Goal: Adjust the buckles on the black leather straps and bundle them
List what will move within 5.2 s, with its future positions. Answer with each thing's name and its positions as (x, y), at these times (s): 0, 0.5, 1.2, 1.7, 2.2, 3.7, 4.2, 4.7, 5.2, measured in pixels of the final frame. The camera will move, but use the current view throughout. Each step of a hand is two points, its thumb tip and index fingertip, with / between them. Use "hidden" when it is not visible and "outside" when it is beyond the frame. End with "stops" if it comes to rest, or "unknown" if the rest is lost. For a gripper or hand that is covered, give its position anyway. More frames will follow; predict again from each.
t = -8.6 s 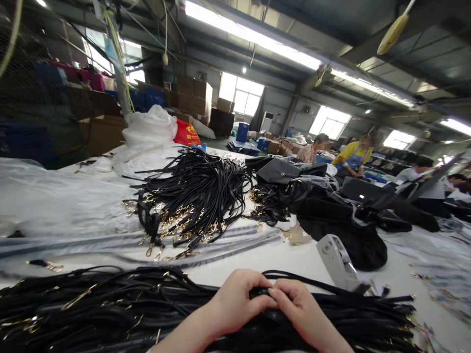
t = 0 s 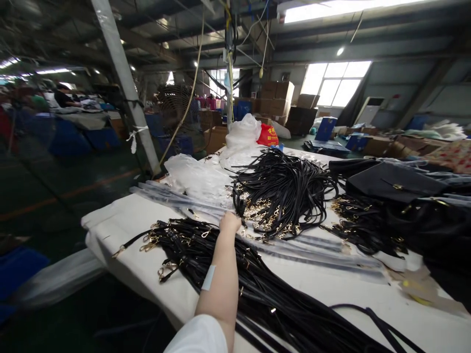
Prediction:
long black leather strap: hidden hidden (400, 341) (405, 343) (401, 321) (371, 301) (363, 289) (384, 319) (439, 314)
short black strap with gold buckle: (238, 206) (260, 220) (336, 269) (327, 273) (339, 273) (326, 258) (343, 268) (358, 304) (342, 286)

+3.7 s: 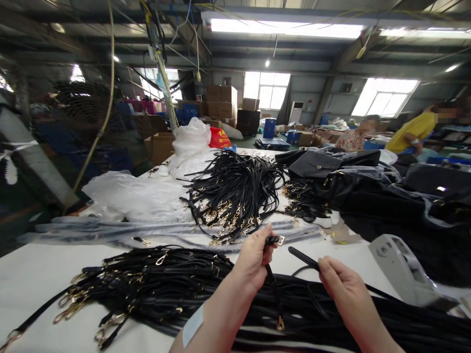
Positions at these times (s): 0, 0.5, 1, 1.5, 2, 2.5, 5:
long black leather strap: (309, 262) (302, 255) (314, 272) (341, 252) (333, 253) (339, 263) (337, 278)
short black strap with gold buckle: (274, 241) (285, 244) (301, 269) (289, 259) (295, 264) (291, 261) (320, 270)
left hand: (274, 224)/(273, 238) (280, 236)/(282, 260) (313, 281)/(306, 286) (297, 261)/(294, 275) (303, 266)/(298, 280) (301, 262)/(294, 277) unknown
right hand: (318, 260)/(326, 284) (307, 252)/(313, 275) (296, 268)/(285, 248) (345, 253)/(329, 254) (319, 259)/(313, 256) (319, 265)/(312, 254) (330, 272)/(334, 284)

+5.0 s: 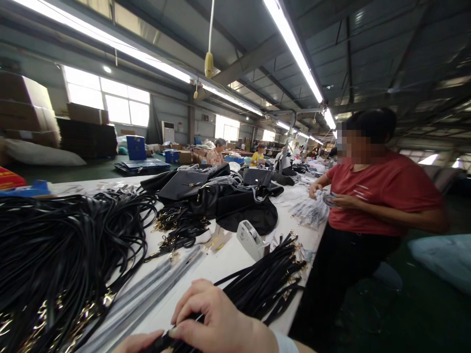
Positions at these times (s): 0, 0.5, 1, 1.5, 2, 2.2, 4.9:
long black leather strap: (180, 333) outside outside outside (173, 345) (178, 345) outside
short black strap with gold buckle: (158, 345) outside (188, 340) outside outside outside outside
right hand: (169, 337)/(180, 342) outside outside/(176, 345) (176, 334)/outside (179, 332)/(200, 350) (181, 337)/(198, 352) outside

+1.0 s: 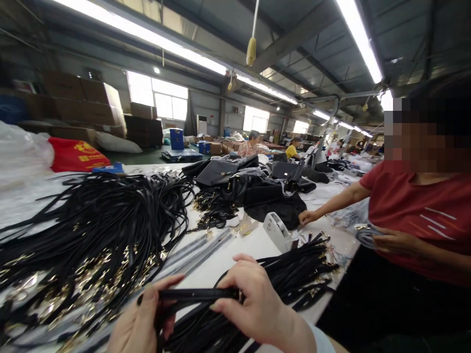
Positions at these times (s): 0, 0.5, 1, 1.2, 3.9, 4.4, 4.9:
long black leather strap: (195, 294) (215, 303) (218, 295) (222, 297) (212, 331) (212, 306) hidden
short black strap with gold buckle: (232, 294) (197, 313) (203, 301) (206, 303) (182, 343) outside hidden
left hand: (161, 277)/(182, 275) (215, 325)/(217, 305) (216, 306)/(215, 292) (221, 308)/(218, 295) (203, 337)/(197, 342) outside (141, 290)/(133, 294)
right hand: (214, 304)/(223, 295) (221, 287)/(218, 304) (223, 287)/(238, 306) (225, 291)/(236, 307) (220, 346)/(226, 336) (244, 283)/(244, 283) (237, 303)/(238, 307)

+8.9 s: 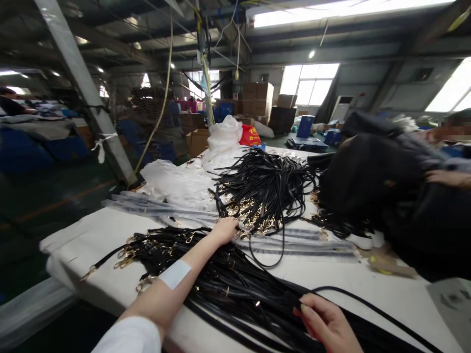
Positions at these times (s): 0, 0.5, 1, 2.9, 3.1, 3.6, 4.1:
long black leather strap: (300, 303) (301, 302) (307, 306) (325, 299) (346, 305) (378, 306) (366, 306)
short black strap with gold buckle: (238, 231) (231, 282) (234, 269) hidden (312, 304) (311, 295) (306, 294)
left hand: (239, 231)/(239, 229) (228, 311)/(234, 307) (245, 255)/(240, 253) unknown
right hand: (301, 305)/(296, 323) (304, 309)/(301, 318) (310, 311)/(307, 326) (324, 297)/(308, 286) (328, 305)/(308, 282) (362, 295)/(348, 289) (341, 295)/(333, 290)

